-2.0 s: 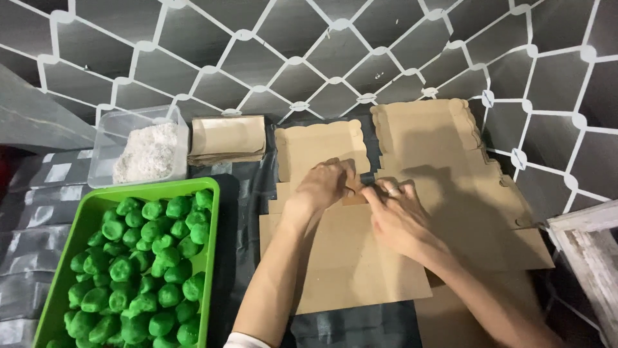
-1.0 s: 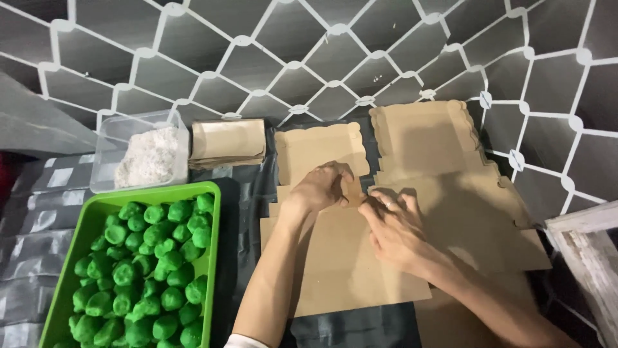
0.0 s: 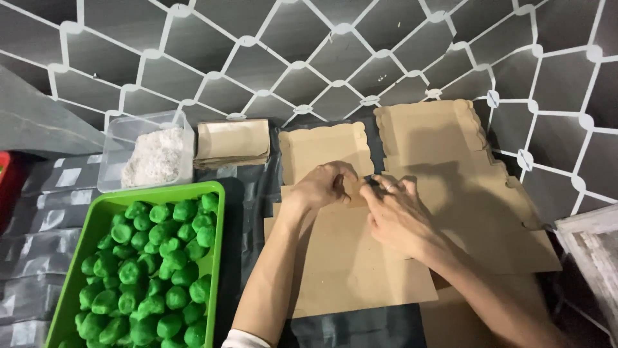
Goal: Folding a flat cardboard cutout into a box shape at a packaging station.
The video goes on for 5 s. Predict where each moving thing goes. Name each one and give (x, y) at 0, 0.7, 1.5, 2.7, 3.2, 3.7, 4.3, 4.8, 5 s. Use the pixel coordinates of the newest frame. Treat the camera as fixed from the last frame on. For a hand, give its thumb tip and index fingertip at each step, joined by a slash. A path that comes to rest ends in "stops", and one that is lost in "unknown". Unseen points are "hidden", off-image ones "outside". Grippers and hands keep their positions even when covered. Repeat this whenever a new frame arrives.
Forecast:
flat brown cardboard box cutout: (340, 218) (339, 219) (340, 218) (331, 213) (327, 208) (331, 213) stops
left hand: (346, 204)/(352, 184) (346, 202)/(353, 184) (345, 205)/(351, 186) (295, 175)/(287, 164) (286, 195)/(276, 167) (294, 183)/(301, 177) (301, 189)/(295, 180) (299, 182)/(299, 176) (295, 180)/(297, 178)
right hand: (374, 211)/(360, 191) (374, 218)/(362, 200) (371, 213)/(358, 191) (351, 212)/(355, 208) (354, 222)/(357, 202) (353, 210)/(346, 207) (326, 226)/(314, 221) (293, 224)/(296, 202) (292, 245)/(295, 215)

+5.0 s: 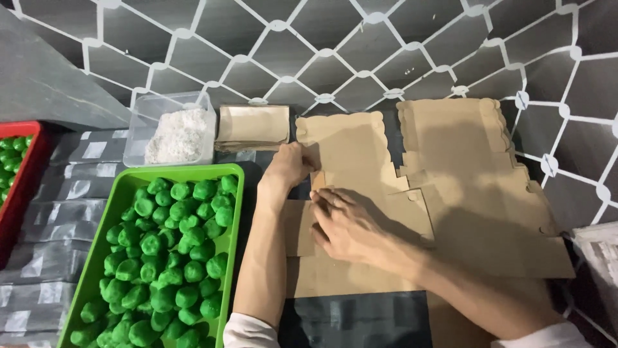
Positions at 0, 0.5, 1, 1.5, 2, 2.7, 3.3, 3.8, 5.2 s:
left hand: (313, 169)/(316, 167) (314, 166)/(317, 166) (316, 161)/(314, 160) (317, 159)/(315, 160) (316, 161)/(314, 159) (318, 162)/(314, 161) (319, 161)/(314, 162) (316, 161)/(315, 161) (321, 182)/(317, 168)
right hand: (309, 232)/(313, 203) (307, 234)/(311, 206) (302, 236)/(310, 207) (305, 229)/(312, 200) (305, 227)/(312, 198) (304, 238)/(314, 207) (300, 227)/(310, 200) (301, 230)/(311, 201) (378, 173)/(384, 151)

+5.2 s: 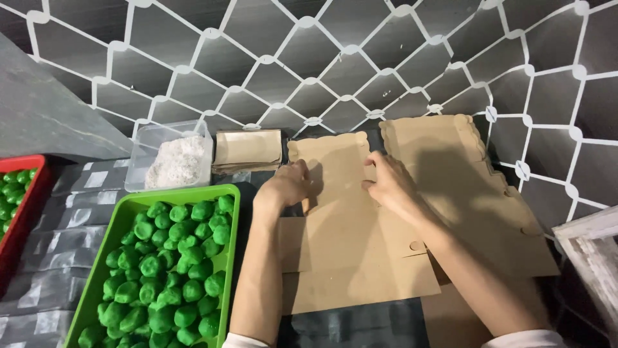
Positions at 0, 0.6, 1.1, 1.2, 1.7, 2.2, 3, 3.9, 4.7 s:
flat brown cardboard box cutout: (339, 218) (345, 224) (348, 235) stops
left hand: (311, 196)/(307, 183) (294, 191)/(284, 176) (313, 196)/(297, 190) (317, 198)/(298, 189) (310, 199)/(295, 186) (313, 197)/(294, 187) (315, 200)/(295, 188) (315, 202)/(294, 187) (312, 201)/(293, 183)
right hand: (364, 185)/(368, 164) (380, 181)/(386, 183) (394, 206)/(373, 194) (379, 203)/(367, 191) (332, 194)/(332, 196) (391, 196)/(364, 195) (395, 203)/(370, 191) (369, 203)/(354, 195) (383, 196)/(366, 197)

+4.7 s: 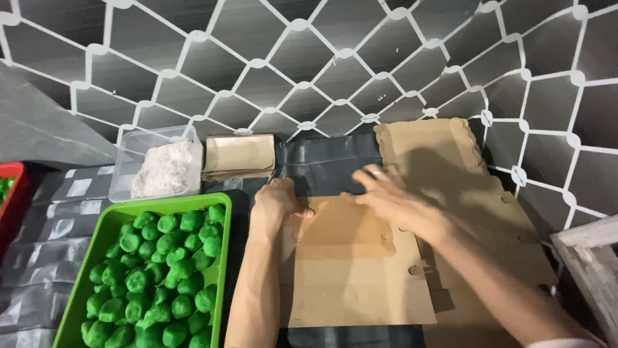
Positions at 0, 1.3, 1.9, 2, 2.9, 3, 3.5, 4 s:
left hand: (307, 209)/(287, 190) (309, 208)/(288, 195) (309, 207)/(287, 191) (311, 211)/(287, 192) (313, 212)/(286, 196) (312, 213)/(287, 195) (312, 212)/(289, 193) (330, 193)/(313, 188)
right hand: (381, 204)/(363, 206) (383, 211)/(373, 204) (354, 217)/(349, 212) (383, 219)/(362, 209) (404, 214)/(380, 204) (379, 212)/(358, 212) (385, 220)/(366, 210) (372, 259)/(360, 226)

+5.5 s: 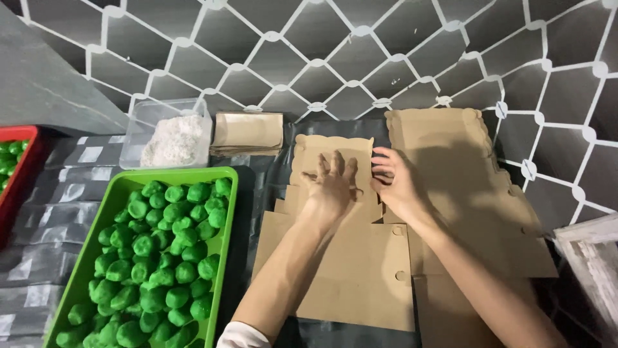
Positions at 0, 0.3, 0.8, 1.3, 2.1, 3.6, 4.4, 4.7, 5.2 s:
left hand: (355, 197)/(354, 163) (362, 197)/(356, 167) (361, 208)/(361, 148) (362, 184)/(363, 150) (363, 189)/(357, 151) stops
right hand: (370, 181)/(376, 149) (365, 188)/(370, 154) (375, 186)/(369, 158) (383, 196)/(360, 171) (368, 196)/(363, 173) (368, 191)/(361, 167) (364, 214)/(359, 189) (362, 184)/(361, 159) (361, 203)/(360, 186)

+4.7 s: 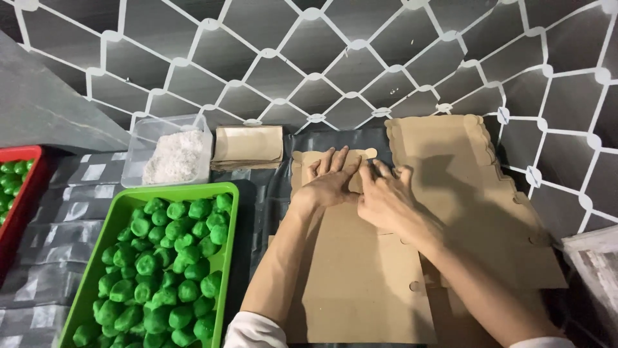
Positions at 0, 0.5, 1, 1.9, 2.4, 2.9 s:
left hand: (363, 202)/(356, 162) (361, 201)/(357, 162) (362, 201)/(357, 162) (360, 197)/(356, 163) (363, 200)/(357, 160) (304, 208)/(286, 208)
right hand: (364, 195)/(362, 169) (364, 215)/(362, 197) (362, 222)/(361, 207) (357, 191)/(360, 178) (359, 221)/(359, 199) (362, 221)/(360, 204)

